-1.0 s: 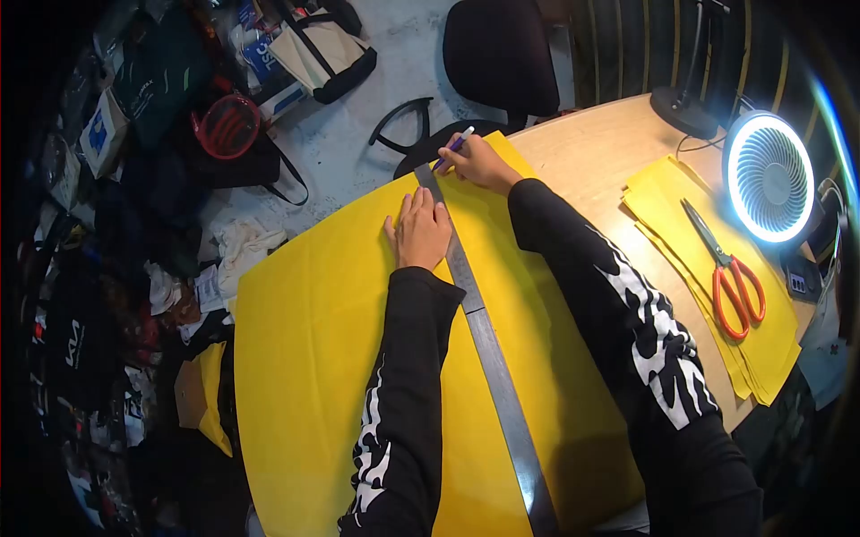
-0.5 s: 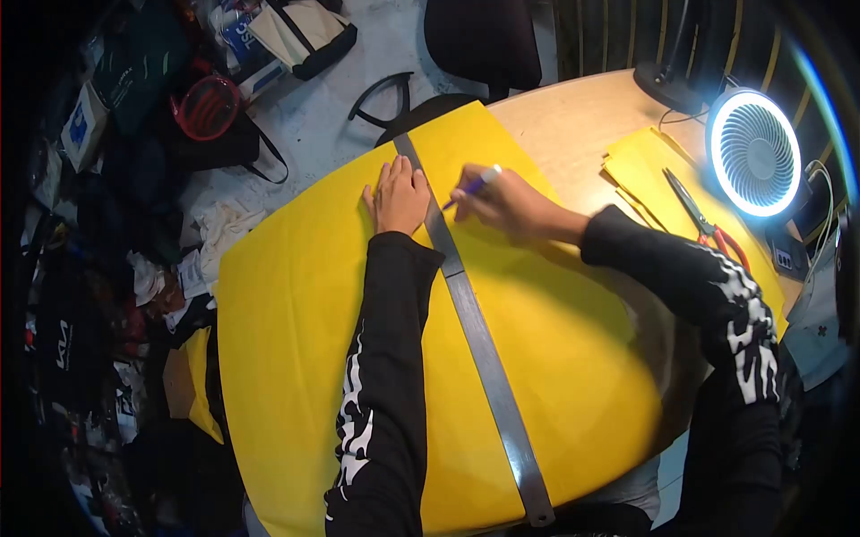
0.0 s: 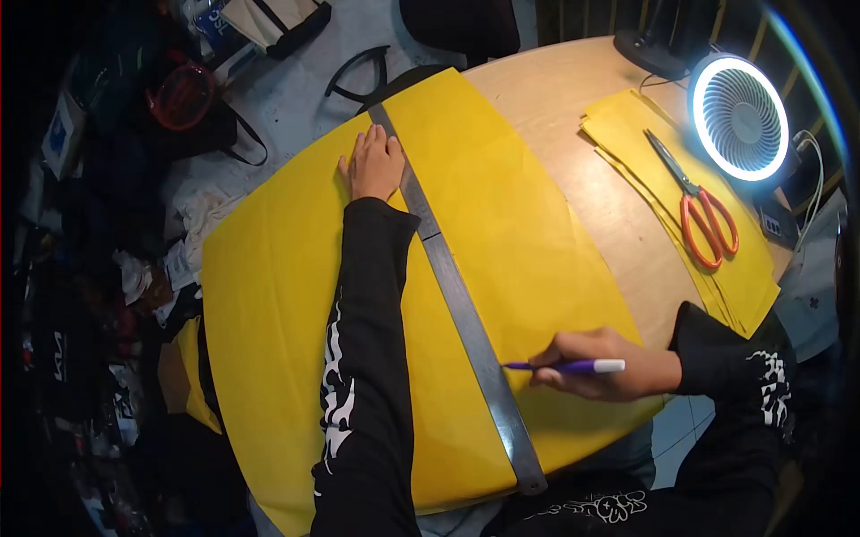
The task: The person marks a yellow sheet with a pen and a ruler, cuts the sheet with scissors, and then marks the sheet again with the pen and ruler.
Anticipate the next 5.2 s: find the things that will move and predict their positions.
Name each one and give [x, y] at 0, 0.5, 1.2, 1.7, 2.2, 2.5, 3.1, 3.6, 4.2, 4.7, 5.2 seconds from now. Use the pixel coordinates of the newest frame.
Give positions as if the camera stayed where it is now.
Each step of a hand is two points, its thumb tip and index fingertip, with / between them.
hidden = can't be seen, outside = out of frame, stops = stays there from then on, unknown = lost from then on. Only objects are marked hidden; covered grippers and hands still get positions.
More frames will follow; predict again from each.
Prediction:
purple pen with white end: [564, 367] [596, 352] [599, 383] [593, 433] [605, 471] [648, 472] [616, 433] [639, 427] [711, 373] [693, 395] [651, 300]
long steel ruler: [438, 255] [435, 249] [515, 414] [523, 411] [524, 403] [522, 401] [493, 436] [485, 507] [717, 436] [757, 427] [757, 427]
large yellow sheet: [396, 282] [396, 282] [396, 282] [396, 282] [396, 282] [396, 282] [396, 282] [396, 282] [396, 282] [396, 282] [391, 306]
left hand: [392, 139]/[377, 126] [388, 137]/[372, 125] [520, 484]/[522, 448] [535, 477]/[530, 444] [535, 475]/[527, 442] [536, 474]/[526, 440] [537, 502]/[530, 470] [524, 514]/[515, 509] [643, 496]/[659, 481] [515, 508]/[520, 480] [482, 526]/[488, 505]
right hand: [546, 383]/[543, 370] [584, 367]/[576, 369] [587, 403]/[583, 399] [578, 456]/[585, 441] [590, 490]/[594, 477] [636, 490]/[636, 482] [610, 446]/[609, 432] [628, 439]/[621, 425] [682, 408]/[710, 360] [698, 403]/[696, 385] [694, 263]/[672, 238]

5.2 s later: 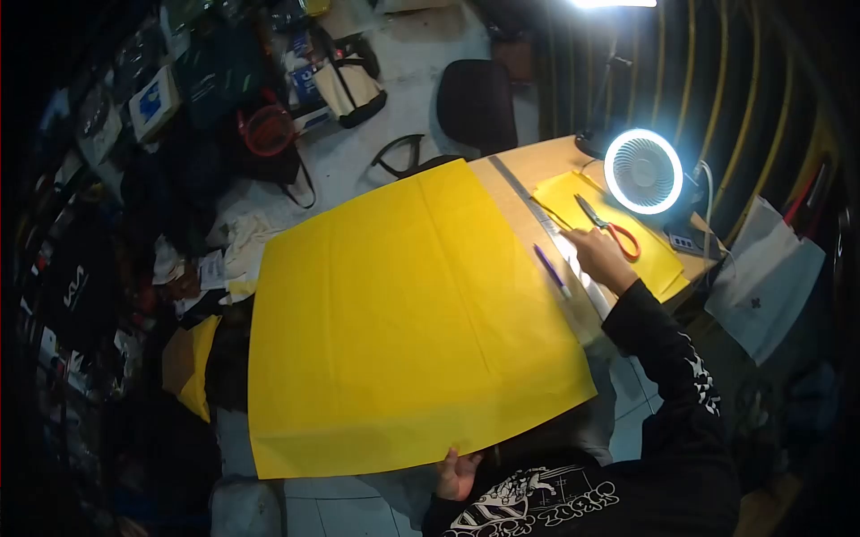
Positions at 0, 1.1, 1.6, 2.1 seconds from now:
orange-handled scissors: [601, 224] [637, 407] [564, 473] [541, 464]
left hand: [447, 449]/[454, 434] [484, 425]/[491, 422] [488, 425]/[493, 421] [496, 428]/[496, 423]
right hand: [582, 250]/[566, 238] [641, 436]/[629, 431] [562, 504]/[573, 491] [538, 494]/[542, 481]

